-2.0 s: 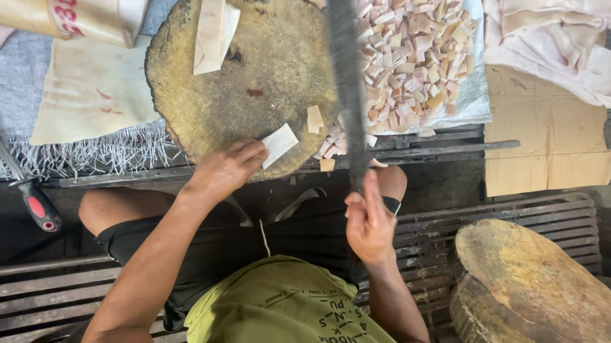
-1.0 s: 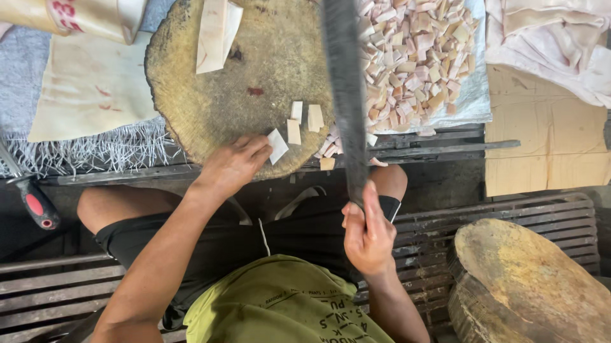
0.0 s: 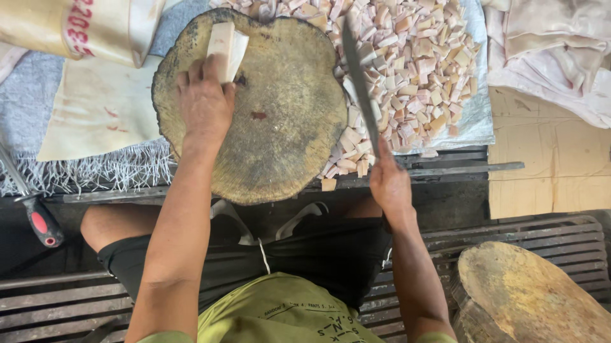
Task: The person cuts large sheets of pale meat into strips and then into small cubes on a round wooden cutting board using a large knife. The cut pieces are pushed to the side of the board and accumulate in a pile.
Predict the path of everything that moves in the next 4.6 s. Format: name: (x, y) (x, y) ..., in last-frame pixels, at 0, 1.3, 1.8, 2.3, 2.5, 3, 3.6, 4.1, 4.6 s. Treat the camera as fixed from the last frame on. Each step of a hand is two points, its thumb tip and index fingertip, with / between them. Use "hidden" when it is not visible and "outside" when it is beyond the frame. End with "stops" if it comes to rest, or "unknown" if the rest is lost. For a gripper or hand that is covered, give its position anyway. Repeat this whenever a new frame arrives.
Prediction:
large knife with wooden handle: (365, 103) (313, 143) (299, 156) (297, 164) (328, 142) (323, 151) (330, 150) (349, 130) (352, 143)
long strip of pale meat: (220, 53) (275, 169) (274, 171) (275, 173) (280, 171) (283, 169) (286, 163) hidden hidden
slanted strip of pale meat: (239, 53) (239, 53) (239, 53) (239, 53) (239, 53) (239, 53) (239, 53) (238, 60) (280, 146)
left hand: (232, 89)/(214, 58) (251, 176)/(251, 164) (259, 174)/(257, 164) (267, 170)/(263, 164) (266, 169)/(263, 166) (268, 169)/(266, 166) (238, 154)/(236, 143) (261, 89)/(222, 55) (273, 159)/(277, 135)
right hand: (379, 161)/(383, 133) (334, 228)/(338, 204) (328, 229)/(327, 199) (325, 228)/(324, 197) (347, 228)/(357, 200) (344, 235)/(352, 209) (346, 234)/(358, 204) (364, 189)/(370, 162) (358, 193)/(367, 163)

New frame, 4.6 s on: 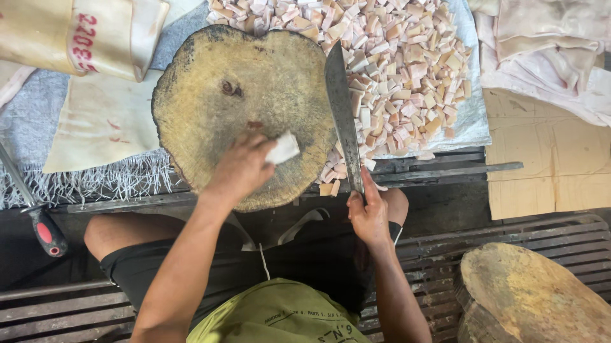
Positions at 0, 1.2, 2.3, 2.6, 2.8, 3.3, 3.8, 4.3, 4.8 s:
large knife with wooden handle: (349, 148) (301, 173) (308, 168) (290, 195) (351, 143) (278, 109) (248, 97) stops
slanted strip of pale meat: (275, 152) (277, 176) (287, 165) (290, 161) hidden hidden hidden hidden hidden
pile of meat cubes: (396, 76) (396, 76) (396, 76) (396, 76) (396, 76) (396, 76) (396, 76) (396, 67) (393, 63)
left hand: (271, 166)/(274, 142) (256, 191)/(268, 175) (268, 206)/(273, 198) (279, 204)/(279, 197) (286, 191)/(282, 184) (304, 181)/(298, 163) (317, 208)/(316, 174) (340, 172)/(334, 135) (346, 195)/(334, 158)
right hand: (356, 197)/(364, 167) (330, 235)/(331, 206) (337, 238)/(340, 208) (342, 246)/(337, 218) (372, 181)/(375, 158) (288, 146)/(292, 118) (317, 183)/(343, 156) (333, 134)/(363, 109) (375, 81)/(405, 56)

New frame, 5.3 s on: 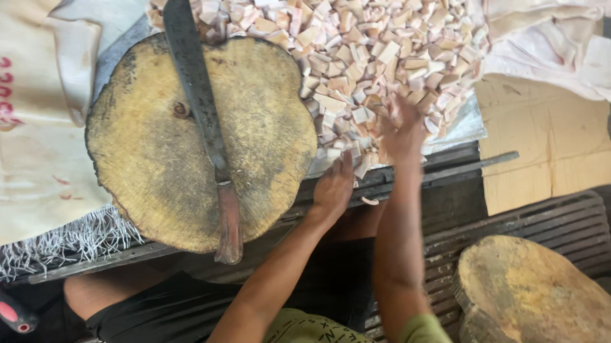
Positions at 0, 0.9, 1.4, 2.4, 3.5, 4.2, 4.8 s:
large knife with wooden handle: (210, 131) (210, 131) (210, 131) (210, 131) (184, 142) (188, 144) (345, 171)
pile of meat cubes: (387, 67) (381, 68) (373, 57) (389, 48) stops
flat sheet of pale meat with small red marks: (46, 181) (46, 181) (46, 181) (46, 181) (82, 159) outside (250, 175)
left hand: (349, 169)/(347, 144) (350, 137)/(342, 94) (355, 150)/(338, 106) (318, 206)/(323, 187) (75, 180)/outside outside (192, 197)/(208, 188)
right hand: (382, 112)/(398, 88) (333, 101)/(338, 74) (385, 117)/(436, 100) (337, 156)/(346, 143) (212, 186)/(207, 181) (225, 200)/(219, 189) (345, 207)/(340, 207)

